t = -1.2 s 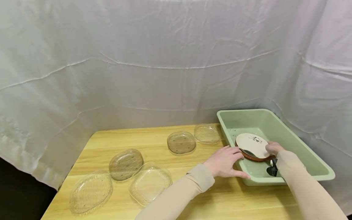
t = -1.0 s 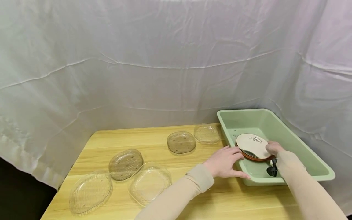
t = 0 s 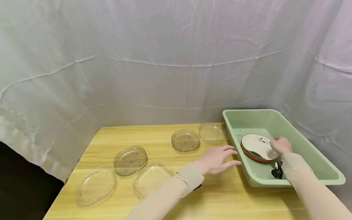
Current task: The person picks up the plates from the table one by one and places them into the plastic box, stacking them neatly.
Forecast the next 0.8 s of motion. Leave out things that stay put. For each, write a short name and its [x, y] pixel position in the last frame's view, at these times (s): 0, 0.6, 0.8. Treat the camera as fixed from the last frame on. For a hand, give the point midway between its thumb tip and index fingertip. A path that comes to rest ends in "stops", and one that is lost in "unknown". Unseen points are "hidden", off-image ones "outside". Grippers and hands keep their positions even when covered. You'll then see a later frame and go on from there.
left hand: [240, 158] [199, 144] unknown
right hand: [276, 140] [249, 123] unknown

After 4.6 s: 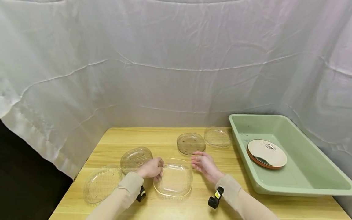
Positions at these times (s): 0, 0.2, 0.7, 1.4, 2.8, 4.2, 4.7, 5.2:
clear rounded-square plastic plate: [173, 178] [173, 179] [179, 171] [187, 154] [192, 153] [198, 147] [210, 140] [221, 134]
left hand: [165, 168] [167, 167] [169, 160] [176, 144] [181, 142] [182, 145] [189, 145] [200, 144]
right hand: [195, 156] [197, 156] [201, 154] [205, 150] [204, 151] [214, 146] [223, 140] [234, 134]

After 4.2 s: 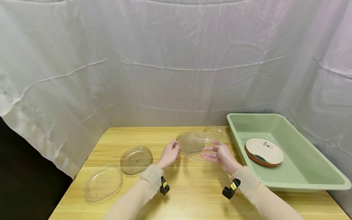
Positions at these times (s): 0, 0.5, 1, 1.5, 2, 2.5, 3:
clear rounded-square plastic plate: [197, 145] [209, 139] [219, 132] [233, 127] [249, 126] [261, 128] [264, 135]
left hand: [181, 144] [189, 143] [199, 143] [214, 142] [232, 145] [248, 156] [257, 164]
right hand: [213, 145] [222, 138] [233, 132] [247, 128] [263, 126] [275, 127] [281, 132]

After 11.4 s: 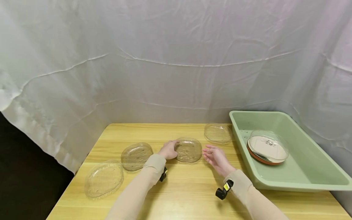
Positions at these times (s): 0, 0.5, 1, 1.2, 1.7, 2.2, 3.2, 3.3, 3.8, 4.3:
brown-tinted transparent oval plate: [188, 150] [187, 153] [187, 153] [186, 153] [186, 155] [187, 151] [191, 144] [193, 143] stops
left hand: [180, 147] [179, 149] [178, 148] [177, 145] [176, 145] [176, 145] [179, 137] [179, 136] stops
right hand: [207, 149] [208, 150] [210, 150] [210, 150] [211, 151] [211, 151] [211, 143] [211, 143] [211, 142] [208, 141]

